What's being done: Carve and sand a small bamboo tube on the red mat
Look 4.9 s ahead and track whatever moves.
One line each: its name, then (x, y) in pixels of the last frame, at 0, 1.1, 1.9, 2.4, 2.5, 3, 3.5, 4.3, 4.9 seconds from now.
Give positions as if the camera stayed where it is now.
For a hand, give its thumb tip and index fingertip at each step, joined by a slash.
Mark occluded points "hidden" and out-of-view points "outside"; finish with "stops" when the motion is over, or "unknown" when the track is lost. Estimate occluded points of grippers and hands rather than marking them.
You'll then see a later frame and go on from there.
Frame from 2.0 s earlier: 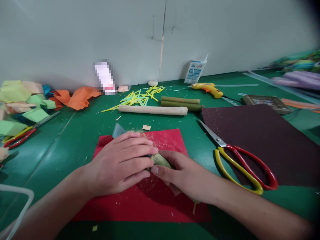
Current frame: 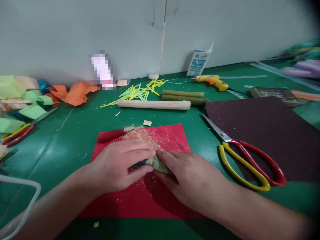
dark sandpaper strip with blue backing: (138, 164) (137, 165) (132, 165) (136, 162) (136, 162) (108, 151) (136, 165) (137, 160) (138, 164)
left hand: (149, 167)/(157, 155) (150, 168)/(158, 157) (146, 168)/(152, 156) (146, 165)/(151, 158) (145, 166)/(152, 158) (149, 168)/(157, 161) (138, 165)/(149, 158) (145, 158)/(150, 156) (146, 165)/(153, 153)

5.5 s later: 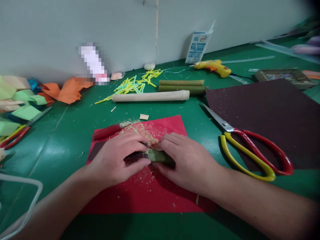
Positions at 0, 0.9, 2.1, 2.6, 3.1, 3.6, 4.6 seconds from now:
dark sandpaper strip with blue backing: (131, 158) (132, 160) (125, 162) (135, 160) (124, 154) (136, 155) (133, 156)
left hand: (147, 160)/(150, 153) (148, 160)/(152, 155) (143, 160)/(148, 155) (147, 163)/(152, 157) (138, 153)/(140, 140) (142, 154)/(148, 139) (148, 154)/(154, 142)
right hand: (157, 160)/(158, 153) (157, 160)/(156, 153) (157, 162)/(158, 156) (158, 161)/(156, 154) (159, 157)/(161, 153) (160, 150)/(149, 147) (161, 166)/(146, 145)

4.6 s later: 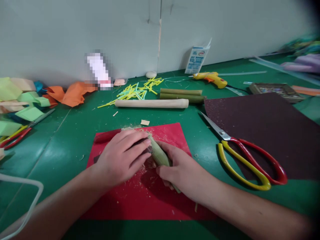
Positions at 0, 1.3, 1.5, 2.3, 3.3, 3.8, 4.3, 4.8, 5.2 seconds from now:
short green carved bamboo tube: (162, 159) (171, 166) (173, 167) (171, 161) (171, 162) (171, 164) (163, 151) (159, 150) (157, 149)
dark sandpaper strip with blue backing: (134, 161) (156, 153) (153, 148) (152, 142) (156, 149) (154, 146) (132, 148) (130, 152) (127, 158)
left hand: (149, 160)/(155, 148) (151, 160)/(158, 145) (147, 152)/(155, 138) (149, 154)/(158, 140) (148, 153)/(159, 141) (146, 153)/(158, 141) (128, 151)/(141, 139) (128, 153)/(141, 144) (132, 156)/(145, 148)
right hand: (161, 172)/(147, 151) (164, 142)/(159, 167) (163, 138)/(161, 168) (163, 140)/(160, 158) (163, 140)/(161, 159) (160, 141)/(159, 160) (163, 157)/(154, 145) (169, 154)/(161, 146) (159, 155)/(156, 145)

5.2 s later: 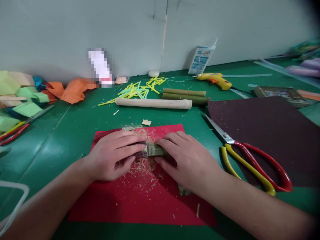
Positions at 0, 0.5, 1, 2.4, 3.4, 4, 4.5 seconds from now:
dark sandpaper strip with blue backing: (127, 158) (132, 157) (92, 155) (97, 148) (128, 156) (131, 155) (129, 155)
left hand: (132, 156)/(146, 148) (145, 159)/(147, 148) (136, 150)/(143, 144) (135, 156)/(144, 153) (147, 156)/(148, 149) (146, 154)/(150, 147) (144, 156)/(148, 147)

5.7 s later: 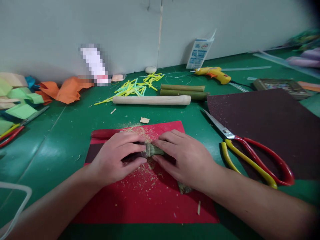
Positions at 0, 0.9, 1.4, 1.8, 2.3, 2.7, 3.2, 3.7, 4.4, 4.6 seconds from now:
short green carved bamboo tube: (156, 150) (157, 150) (157, 150) (157, 152) (157, 153) (157, 153) (159, 154) (160, 156) (157, 155) (157, 153)
dark sandpaper strip with blue backing: (127, 158) (126, 164) (127, 157) (126, 166) (126, 158) (125, 166) (128, 170) (98, 160) (120, 150) (104, 134)
left hand: (144, 158)/(146, 150) (144, 159)/(149, 152) (145, 158)/(149, 151) (144, 159)/(148, 152) (142, 159)/(147, 152) (144, 161)/(148, 153) (148, 162)/(153, 156) (148, 164)/(152, 156) (138, 148)/(142, 142) (122, 129)/(127, 127)

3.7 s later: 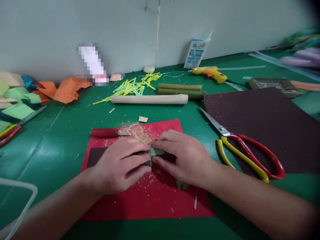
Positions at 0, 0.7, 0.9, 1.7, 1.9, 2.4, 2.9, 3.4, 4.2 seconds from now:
dark sandpaper strip with blue backing: (98, 157) (120, 147) (104, 132) (129, 164) (129, 162) (129, 162) (93, 156) (127, 158) (130, 163)
left hand: (146, 160)/(151, 152) (137, 145)/(141, 139) (121, 127)/(126, 125) (144, 163)/(146, 152) (143, 163)/(144, 154) (144, 164)/(147, 151) (139, 160)/(145, 153) (139, 154)/(144, 148) (141, 159)/(146, 156)

